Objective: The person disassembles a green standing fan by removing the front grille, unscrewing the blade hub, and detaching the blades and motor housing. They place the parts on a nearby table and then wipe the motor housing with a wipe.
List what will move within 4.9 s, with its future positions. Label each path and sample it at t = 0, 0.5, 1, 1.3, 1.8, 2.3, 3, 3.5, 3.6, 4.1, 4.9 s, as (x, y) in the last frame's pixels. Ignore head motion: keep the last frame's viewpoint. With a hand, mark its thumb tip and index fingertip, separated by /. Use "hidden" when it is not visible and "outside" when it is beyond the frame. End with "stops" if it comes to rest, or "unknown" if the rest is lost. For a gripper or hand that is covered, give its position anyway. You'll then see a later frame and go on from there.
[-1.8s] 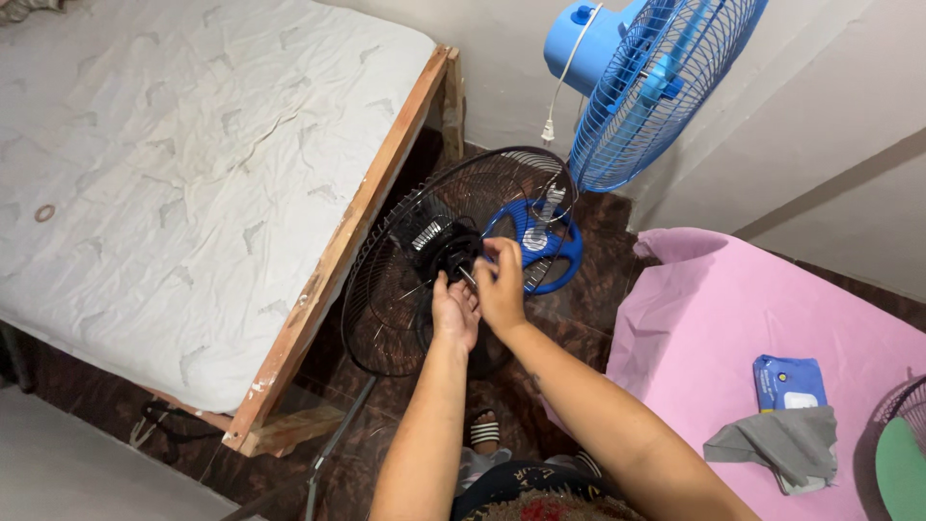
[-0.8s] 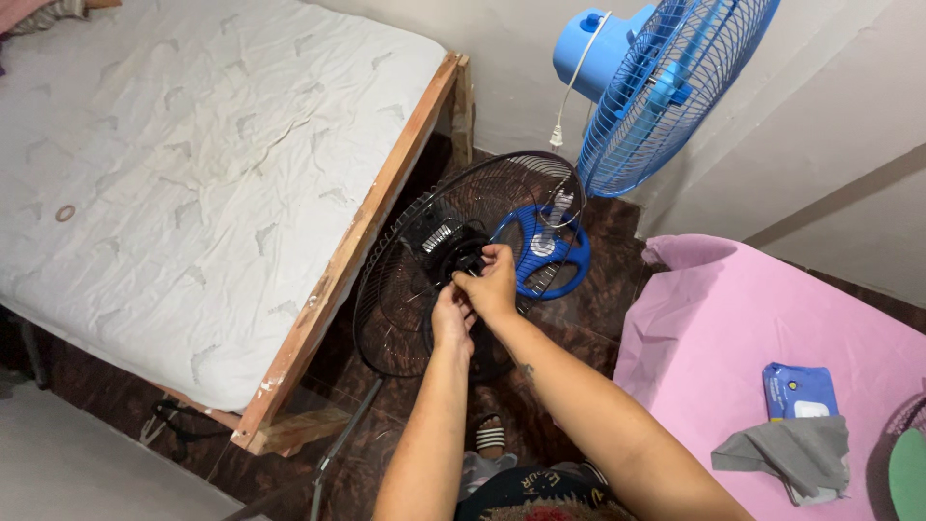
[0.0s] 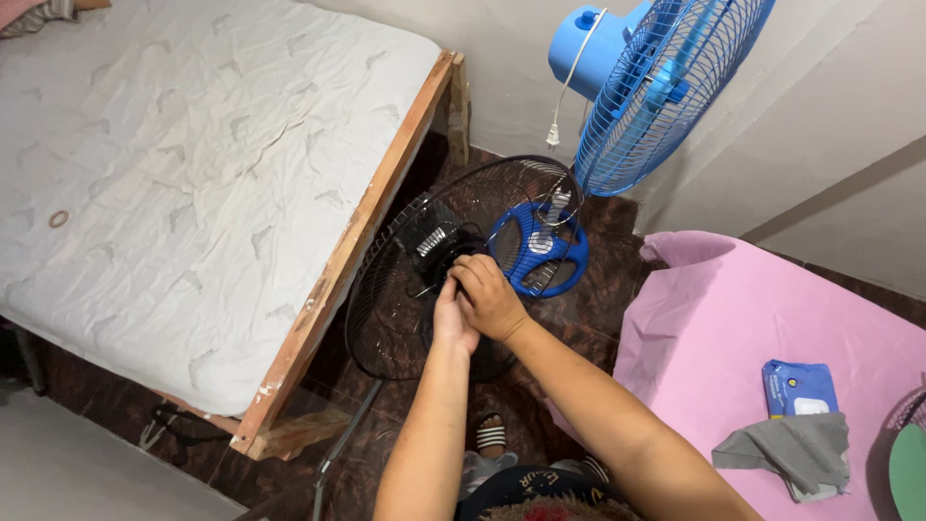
black plastic lock nut: (463, 266) (460, 270) (464, 267) (464, 269) (462, 273) (463, 273) (463, 270) (468, 270) (469, 271) (480, 278) (490, 286)
left hand: (447, 277)/(471, 272) (451, 282)/(482, 267) (458, 283)/(476, 275) (453, 286)/(472, 277) (442, 275)/(465, 272) (451, 269)/(470, 275) (449, 274)/(470, 285) (447, 279)/(472, 282) (447, 277)/(470, 283) (468, 281)/(469, 280) (474, 281)/(464, 269)
right hand: (461, 294)/(453, 268) (459, 268)/(476, 264) (452, 271)/(478, 258) (452, 284)/(476, 259) (456, 288)/(465, 259) (463, 289)/(464, 258) (468, 254)/(476, 265) (458, 270)/(483, 254) (461, 271)/(484, 258) (488, 264)/(488, 257) (488, 263)/(483, 270)

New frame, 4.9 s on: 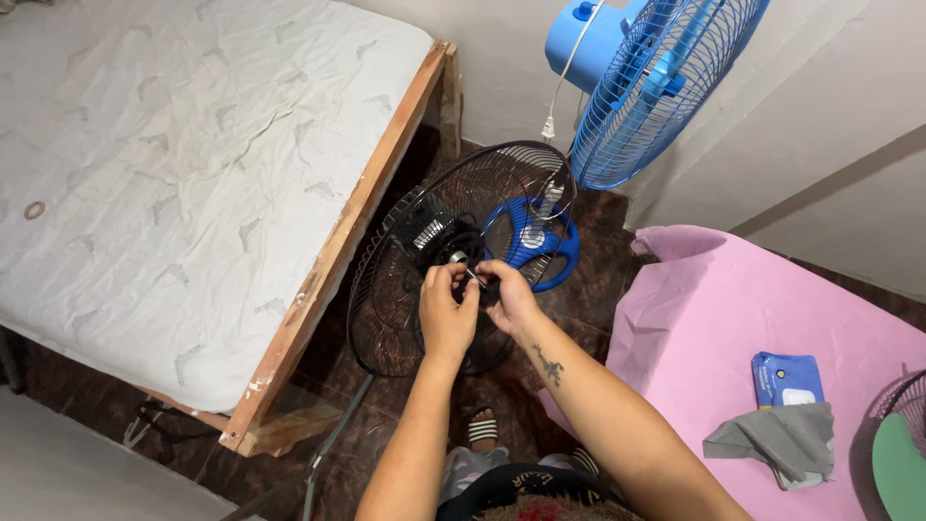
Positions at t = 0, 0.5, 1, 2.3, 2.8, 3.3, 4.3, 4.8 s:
black wire rear fan grille: (460, 253) (456, 251) (459, 253) (554, 265) (587, 235) (659, 213) (859, 370) (921, 449)
black plastic lock nut: (488, 285) (500, 282) (512, 253) (667, 243) hidden hidden outside outside
left hand: (473, 281)/(463, 269) (472, 283)/(462, 264) (417, 237)/(383, 205) (470, 260)/(474, 238) (470, 229)/(465, 213) (518, 222)/(512, 216) (757, 307)/(750, 303) (819, 359)/(812, 356)
right hand: (486, 262)/(480, 269) (498, 263)/(498, 255) (490, 248)/(504, 227) (633, 223)/(681, 194) (683, 295)/(699, 292) (763, 333)/(760, 335) outside outside

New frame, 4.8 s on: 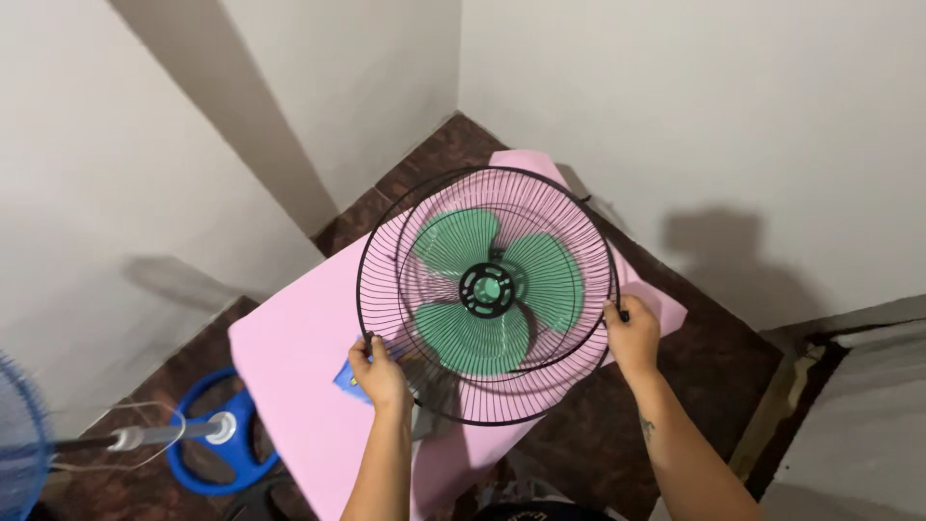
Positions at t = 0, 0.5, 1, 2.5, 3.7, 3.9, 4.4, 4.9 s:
black wire rear fan grille: (488, 292) (494, 277) outside stops
black plastic lock nut: (622, 313) (612, 298) (555, 293) hidden hidden hidden hidden hidden
left hand: (373, 337)/(371, 337) (390, 321)/(382, 318) (411, 343)/(389, 336) outside outside outside outside outside
right hand: (606, 303)/(613, 302) (599, 290)/(608, 294) (542, 301)/(557, 270) outside outside outside outside outside

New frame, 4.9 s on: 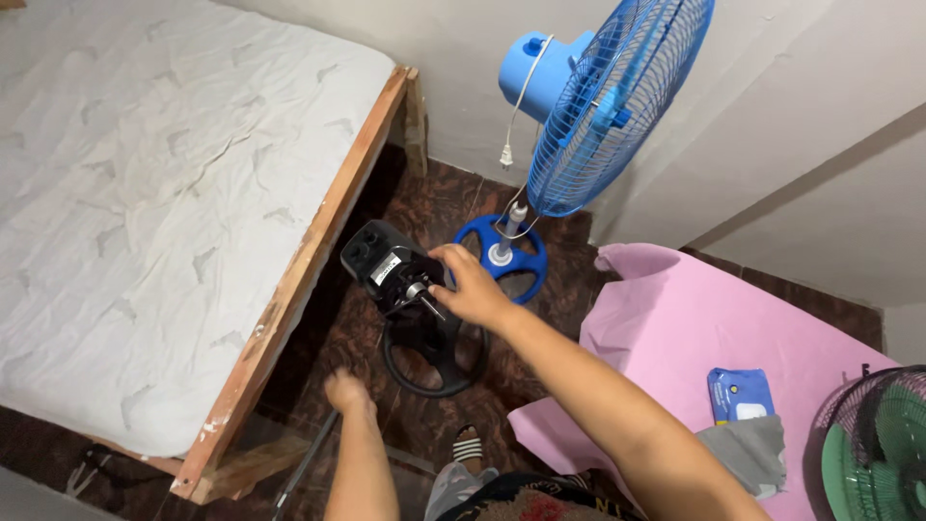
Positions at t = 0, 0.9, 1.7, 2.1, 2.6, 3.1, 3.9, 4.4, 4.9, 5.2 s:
black power cord with plug: (307, 275) (272, 285) hidden hidden hidden hidden (497, 243) stops
gray cloth: (747, 450) (747, 450) (747, 450) (747, 450) (747, 450) (751, 464) (747, 324) stops
blue and white wet wipes pack: (742, 402) (742, 402) (742, 402) (742, 402) (742, 402) (769, 422) (814, 430) (888, 437) stops
table with pink cover: (760, 398) (760, 398) (760, 398) (760, 398) (760, 398) (760, 398) (760, 398) (872, 458) (827, 446) (781, 443)
left hand: (337, 358)/(342, 357) (231, 321)/(243, 314) (339, 380)/(340, 378) (352, 314)/(346, 305) (672, 408)/(670, 396) (735, 416)/(696, 402) (693, 402)/(678, 386) (650, 393)/(613, 384) (630, 388)/(597, 375) (607, 376)/(574, 368)
right hand: (429, 291)/(428, 256) (413, 291)/(422, 272) (396, 258)/(393, 237) (458, 304)/(455, 280) (740, 429)/(741, 419) (755, 486)/(757, 471) (815, 464)/(849, 445) outside outside (724, 481)/(755, 465)

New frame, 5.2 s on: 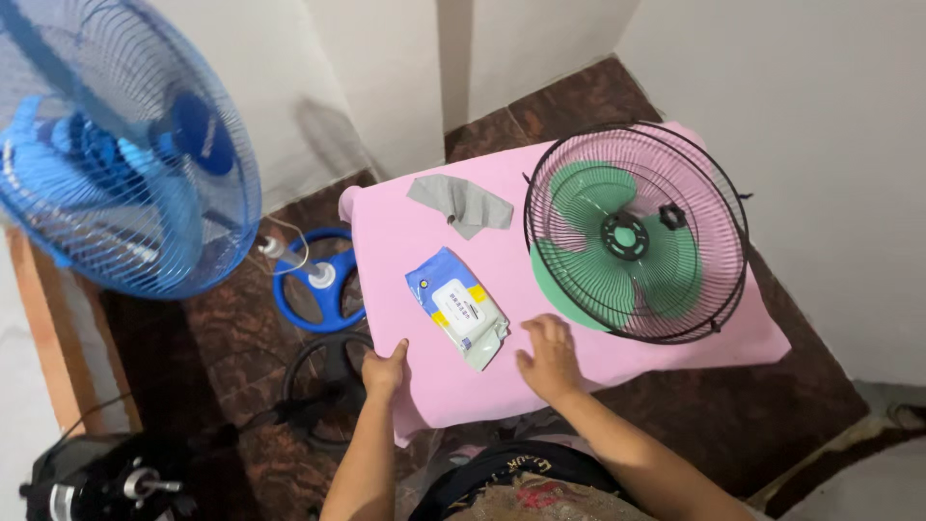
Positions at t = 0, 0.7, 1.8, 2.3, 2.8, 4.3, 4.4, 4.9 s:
blue and white wet wipes pack: (457, 307) (440, 318) (435, 306) (436, 306) (438, 307) (432, 301) (433, 301) (441, 296)
left hand: (405, 342)/(386, 353) (431, 345)/(415, 324) (465, 343)/(428, 301) (468, 345)/(424, 301) (470, 344)/(428, 301) (454, 324)/(436, 305) (464, 329)/(451, 308) (457, 315)/(454, 312)
right hand: (517, 353)/(524, 323) (451, 337)/(464, 300) (454, 331)/(470, 298) (450, 330)/(469, 293) (464, 319)/(474, 300) (489, 300)/(495, 271) (488, 303)/(480, 286) (481, 316)/(476, 305)

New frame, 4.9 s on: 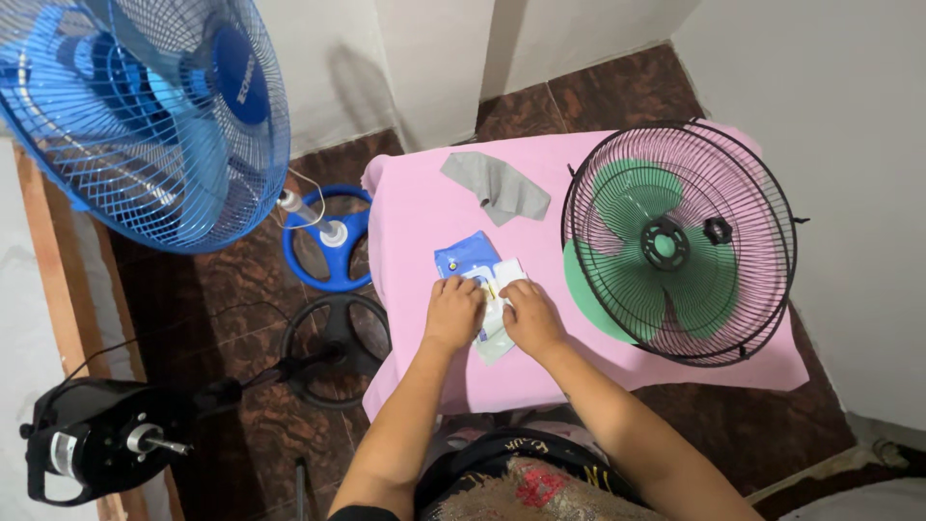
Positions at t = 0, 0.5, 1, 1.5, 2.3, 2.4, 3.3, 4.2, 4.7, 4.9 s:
blue and white wet wipes pack: (482, 292) (482, 294) (478, 298) (475, 298) (478, 298) (478, 297) (473, 254) (462, 265) stops
white wet wipe: hidden hidden hidden hidden (482, 279) (482, 281) (517, 274) (484, 316) (481, 333) (471, 336)
left hand: (481, 303)/(478, 299) (471, 274)/(467, 276) (471, 276)/(467, 281) (470, 275)/(466, 280) (471, 274)/(468, 278) (471, 273)/(467, 278) (476, 245)/(465, 230) (460, 292)/(473, 295) (506, 360)/(472, 349) (480, 361)/(465, 363)
right hand: (507, 309)/(503, 297) (493, 303)/(489, 295) (483, 297)/(485, 297) (485, 297)/(488, 294) (491, 286)/(490, 286) (493, 289)/(493, 287) (539, 281)/(529, 250) (497, 307)/(486, 294) (507, 298)/(481, 302) (491, 343)/(475, 327)

